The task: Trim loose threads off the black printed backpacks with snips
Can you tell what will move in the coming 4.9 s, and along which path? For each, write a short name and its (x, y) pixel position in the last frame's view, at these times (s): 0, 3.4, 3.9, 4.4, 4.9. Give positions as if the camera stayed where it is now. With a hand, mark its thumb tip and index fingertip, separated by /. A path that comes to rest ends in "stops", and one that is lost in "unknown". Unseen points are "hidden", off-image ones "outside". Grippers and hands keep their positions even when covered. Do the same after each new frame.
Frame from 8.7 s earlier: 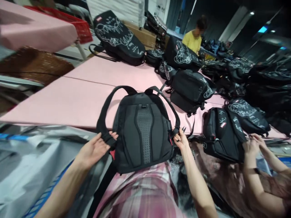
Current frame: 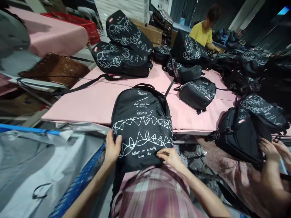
black printed backpack: (142, 128) hidden hidden (147, 134) (152, 138)
small thread snips: (165, 154) hidden hidden (180, 133) (180, 147)

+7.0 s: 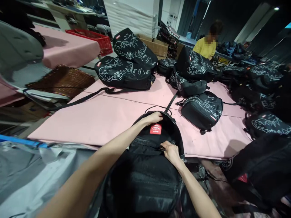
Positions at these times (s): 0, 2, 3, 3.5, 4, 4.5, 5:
black printed backpack: (145, 170) (150, 172) (144, 172) (145, 172) (154, 153) (151, 161) (135, 197)
small thread snips: (163, 148) (185, 163) (138, 205) (145, 206) (185, 173) (166, 186) (160, 193)
left hand: (162, 121)/(164, 123) (119, 155)/(120, 153) (118, 124)/(122, 125) (114, 172)/(109, 171) (158, 154)/(151, 157) (139, 156)/(158, 138) (149, 157)/(160, 146)
right hand: (163, 149)/(159, 146) (182, 160)/(179, 157) (135, 207)/(125, 208) (137, 211)/(131, 214) (175, 167)/(167, 162) (151, 207)/(157, 182) (145, 206)/(148, 204)

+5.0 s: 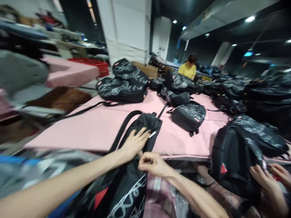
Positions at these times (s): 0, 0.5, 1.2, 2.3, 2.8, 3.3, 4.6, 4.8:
black printed backpack: (130, 170) (125, 173) (125, 165) (126, 159) (129, 163) (133, 166) (126, 175) (129, 173)
small thread snips: (148, 161) (145, 177) hidden (136, 174) (140, 181) (144, 188) (147, 172) (149, 180)
right hand: (137, 168)/(139, 169) (136, 178)/(135, 181) (128, 196)/(125, 195) (133, 168)/(125, 166) unknown

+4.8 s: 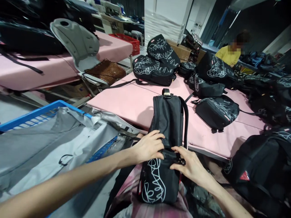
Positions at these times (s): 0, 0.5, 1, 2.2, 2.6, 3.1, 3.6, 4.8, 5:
black printed backpack: (163, 148) (165, 145) (165, 142) (190, 121) (199, 121) (191, 121) (185, 112) (194, 116) (196, 122)
small thread snips: (181, 161) (178, 180) (178, 181) (206, 166) (251, 113) (247, 110) (247, 112) (250, 134) (245, 94)
left hand: (165, 154)/(164, 148) (157, 165)/(159, 168) (158, 166)/(158, 171) (180, 123)/(182, 102) (180, 133)/(184, 115) (173, 134)/(174, 118) (140, 77)/(141, 71) unknown
right hand: (170, 166)/(170, 153) (177, 168)/(172, 172) (176, 166)/(173, 171) (197, 159)/(194, 161) (234, 108)/(236, 95) (234, 99)/(234, 108) (237, 100)/(235, 110) (232, 125)/(222, 119) (232, 92)/(221, 88)

